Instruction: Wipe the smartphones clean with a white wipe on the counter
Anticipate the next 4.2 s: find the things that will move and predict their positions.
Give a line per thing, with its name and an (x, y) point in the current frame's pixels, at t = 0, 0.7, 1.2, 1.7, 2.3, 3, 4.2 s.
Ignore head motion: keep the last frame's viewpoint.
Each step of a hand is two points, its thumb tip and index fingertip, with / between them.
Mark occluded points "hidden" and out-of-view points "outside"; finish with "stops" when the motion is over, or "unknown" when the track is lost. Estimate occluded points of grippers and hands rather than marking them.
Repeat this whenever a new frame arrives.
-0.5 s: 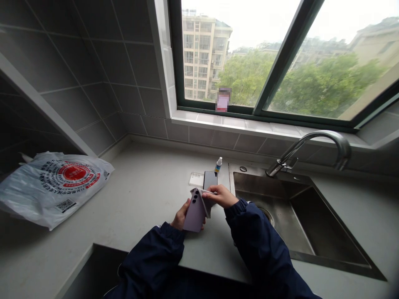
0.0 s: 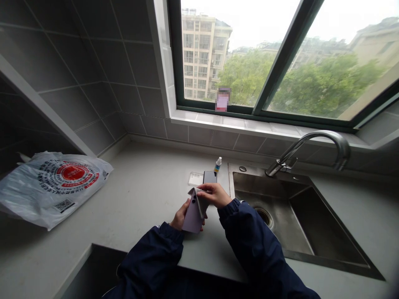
lilac smartphone: (195, 213) (194, 214) (195, 212) (195, 212) (194, 210) (192, 207) (186, 200)
white wipe: (200, 200) (200, 204) (201, 203) (203, 203) (207, 202) (202, 200) (189, 196)
left hand: (190, 198)/(206, 209) (190, 198)/(206, 210) (190, 198)/(206, 208) (190, 198)/(206, 208) (189, 198)/(204, 204) (186, 196)/(202, 202) (178, 195)/(189, 190)
right hand: (197, 194)/(196, 191) (196, 193)/(197, 195) (199, 191)/(200, 194) (202, 194)/(207, 196) (205, 193)/(206, 195) (204, 191)/(203, 190) (188, 221)/(181, 197)

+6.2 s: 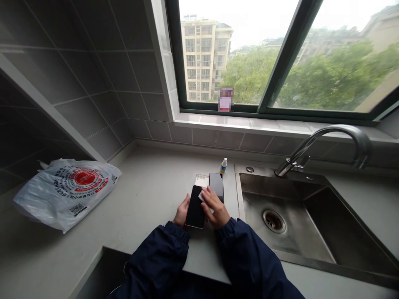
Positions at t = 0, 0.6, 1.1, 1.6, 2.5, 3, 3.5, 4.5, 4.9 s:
lilac smartphone: (196, 207) (195, 204) (197, 208) (196, 204) (199, 207) (191, 202) (196, 203) (191, 201) (190, 200)
white wipe: (203, 196) (198, 196) (203, 192) (195, 201) (198, 195) (190, 205) (193, 199) (198, 200) (196, 203)
left hand: (191, 194)/(206, 197) (185, 192)/(202, 192) (189, 193)/(204, 190) (186, 192)/(203, 193) (188, 193)/(205, 192) (176, 191)/(199, 192) (181, 193)/(203, 194) (181, 191)/(194, 186) (178, 191)/(195, 187)
right hand: (206, 203)/(203, 191) (193, 222)/(190, 208) (199, 212)/(195, 198) (192, 227)/(187, 218) (194, 220)/(191, 203) (189, 231)/(183, 224) (191, 224)/(186, 209) (196, 217)/(192, 213) (192, 224)/(189, 217)

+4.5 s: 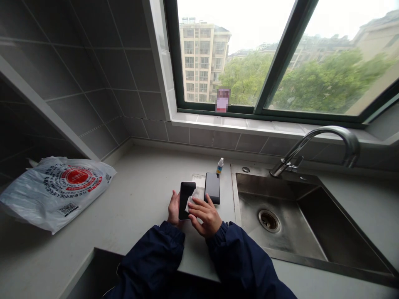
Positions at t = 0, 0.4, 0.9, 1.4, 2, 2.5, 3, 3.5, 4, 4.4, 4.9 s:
lilac smartphone: (187, 200) (186, 199) (188, 201) (192, 204) (192, 203) (184, 198) (184, 196) (189, 185) (195, 183) stops
white wipe: (194, 199) (192, 202) (187, 202) (200, 190) (194, 193) (192, 203) (199, 214) (199, 214) (199, 216) stops
left hand: (176, 190)/(190, 186) (174, 190)/(191, 187) (174, 190)/(193, 188) (180, 192)/(195, 188) (180, 192)/(196, 189) (171, 191)/(189, 186) (179, 189)/(187, 184) (188, 178)/(189, 178) (192, 175)/(193, 175) (190, 175)/(188, 172) (201, 182)/(191, 170)
right hand: (191, 216)/(187, 212) (187, 223)/(184, 216) (184, 226)/(179, 216) (195, 210)/(192, 195) (191, 216)/(186, 201) (190, 216)/(186, 218) (200, 206)/(198, 203) (200, 204)/(198, 203) (198, 205)/(196, 204) stops

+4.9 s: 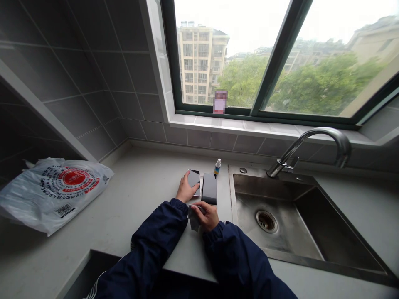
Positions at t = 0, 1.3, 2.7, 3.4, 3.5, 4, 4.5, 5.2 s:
lilac smartphone: (194, 183) (194, 184) (195, 185) (195, 185) (195, 185) (196, 185) (195, 184) (198, 175)
white wipe: (195, 218) (195, 218) (212, 206) (221, 195) (219, 197) (219, 196) (219, 195) (224, 194)
left hand: (198, 183)/(189, 171) (198, 199)/(187, 173) (198, 199)/(191, 177) (199, 197)/(190, 177) (199, 197)/(192, 178) (199, 198)/(192, 180) (198, 197)/(191, 179) (190, 190)/(189, 182)
right hand: (194, 207)/(192, 207) (194, 207)/(192, 207) (214, 191)/(215, 198) (214, 192)/(219, 187) (212, 194)/(217, 188) (212, 195)/(218, 187) (212, 194)/(216, 185) (215, 190)/(215, 185)

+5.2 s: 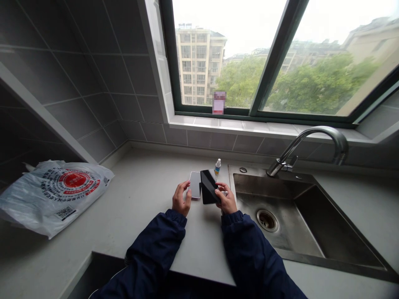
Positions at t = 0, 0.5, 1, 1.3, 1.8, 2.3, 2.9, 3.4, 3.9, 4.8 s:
black smartphone: (209, 187) (194, 196) (192, 197) (195, 199) (199, 200) (199, 199) (197, 198) (197, 198) (199, 200) (201, 204)
white wipe: (224, 194) (210, 203) (213, 199) (219, 204) (217, 197) (216, 198) (213, 199) (214, 194) (217, 180) (208, 181)
left hand: (190, 190)/(190, 182) (182, 190)/(197, 187) (179, 189)/(200, 189) (186, 190)/(206, 194) (192, 191)/(212, 200) (192, 191)/(209, 194) (193, 191)/(207, 196) (193, 192)/(207, 196) (193, 191)/(211, 197) (193, 193)/(208, 193)
right hand: (215, 189)/(216, 185) (201, 200)/(203, 197) (210, 192)/(211, 190) (219, 191)/(217, 186) (218, 194)/(217, 186) (214, 189)/(214, 189) (216, 187)/(213, 189) (221, 187)/(222, 184) (219, 189)/(219, 185) (203, 200)/(206, 183)

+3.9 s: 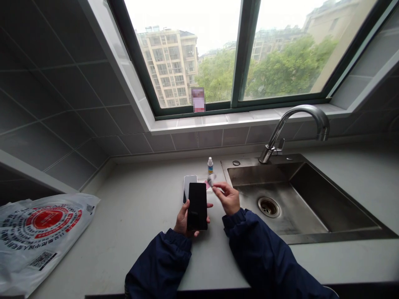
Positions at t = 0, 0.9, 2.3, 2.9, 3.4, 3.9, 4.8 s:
black smartphone: (197, 206) (199, 209) (202, 213) (202, 213) (198, 208) (193, 205) (201, 211)
white wipe: (211, 181) (202, 184) (201, 191) (202, 186) (206, 184) (198, 189) (200, 185)
left hand: (188, 198)/(208, 200) (189, 200)/(205, 196) (191, 202)/(207, 200) (194, 203)/(212, 206) (191, 201)/(209, 201) (182, 197)/(198, 192) (194, 204)/(213, 211)
right hand: (215, 190)/(214, 186) (200, 205)/(199, 187) (197, 211)/(191, 201) (200, 205)/(196, 190) (202, 201)/(201, 186) (201, 206)/(195, 196) (201, 204)/(199, 186)

